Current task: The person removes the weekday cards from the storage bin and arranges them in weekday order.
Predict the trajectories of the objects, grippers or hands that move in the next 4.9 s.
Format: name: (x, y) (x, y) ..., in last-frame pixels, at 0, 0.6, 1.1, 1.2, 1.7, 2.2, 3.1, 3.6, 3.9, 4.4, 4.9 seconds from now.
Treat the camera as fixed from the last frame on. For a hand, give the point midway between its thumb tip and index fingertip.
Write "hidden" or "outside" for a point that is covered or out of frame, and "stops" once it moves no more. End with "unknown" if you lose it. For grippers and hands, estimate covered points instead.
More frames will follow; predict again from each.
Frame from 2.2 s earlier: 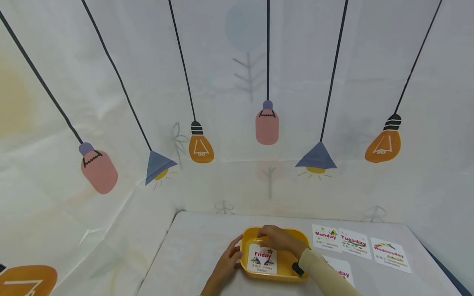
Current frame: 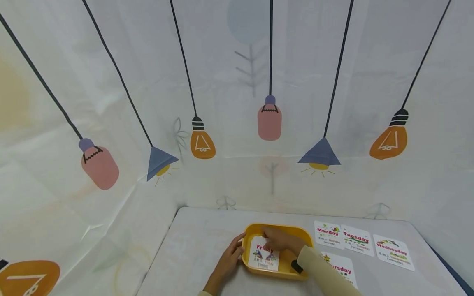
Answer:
Friday card: (264, 254) (265, 253) (267, 252) (267, 251) (276, 249) (286, 250) (311, 252) (331, 254) (345, 260) (370, 272) (377, 279)
right hand: (265, 247) (265, 243) (268, 241) (269, 241) (275, 238) (285, 238) (311, 240) (329, 241) (346, 246) (369, 258) (374, 266)

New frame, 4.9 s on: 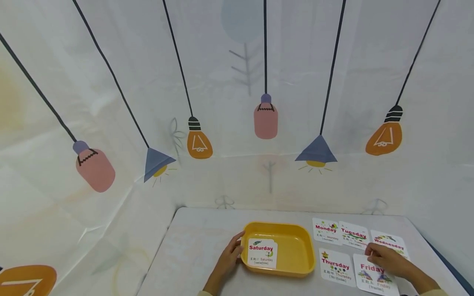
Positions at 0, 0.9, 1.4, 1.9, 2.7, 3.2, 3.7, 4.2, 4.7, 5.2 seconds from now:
right hand: (372, 262) (369, 265) (369, 265) (365, 266) (339, 246) (316, 237) (296, 232) (275, 231) (264, 236) (264, 239)

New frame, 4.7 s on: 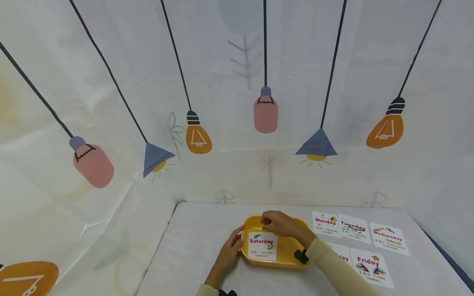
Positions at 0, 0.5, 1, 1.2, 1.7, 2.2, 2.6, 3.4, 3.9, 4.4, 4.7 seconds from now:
right hand: (264, 230) (264, 233) (263, 240) (263, 244) (264, 248) (264, 247) (264, 244) (263, 241) (264, 237) (264, 237) (268, 233)

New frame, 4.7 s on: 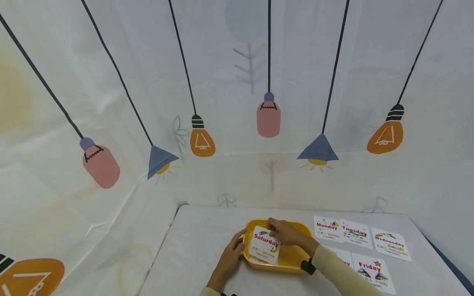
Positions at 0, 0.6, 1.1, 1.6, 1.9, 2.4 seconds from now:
Saturday card: (265, 245) (282, 238) (303, 240) (329, 239) (339, 241) (352, 249)
right hand: (270, 236) (289, 229) (311, 230) (336, 230) (347, 233) (359, 238)

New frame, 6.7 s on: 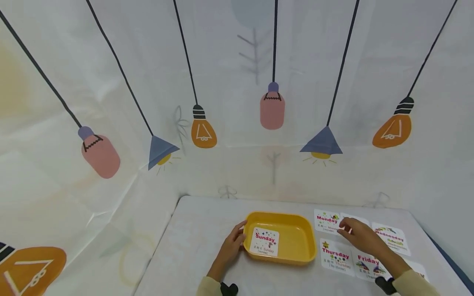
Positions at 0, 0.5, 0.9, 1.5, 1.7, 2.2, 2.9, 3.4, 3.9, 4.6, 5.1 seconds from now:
right hand: (342, 236) (313, 229) (291, 222) (273, 222) (269, 223) (265, 227) (262, 237) (266, 244) (266, 243) (267, 234) (268, 230)

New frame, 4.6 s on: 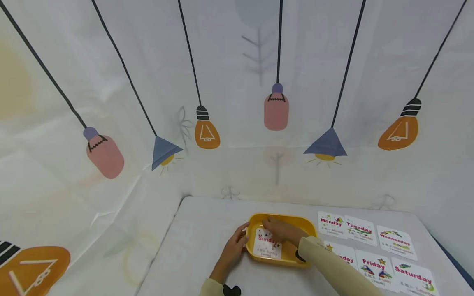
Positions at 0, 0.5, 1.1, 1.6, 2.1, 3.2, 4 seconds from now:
Sunday card: (268, 244) (269, 241) (284, 237) (300, 247) (323, 259) (347, 295) hidden
right hand: (270, 236) (271, 232) (287, 226) (303, 234) (326, 245) (352, 291) unknown

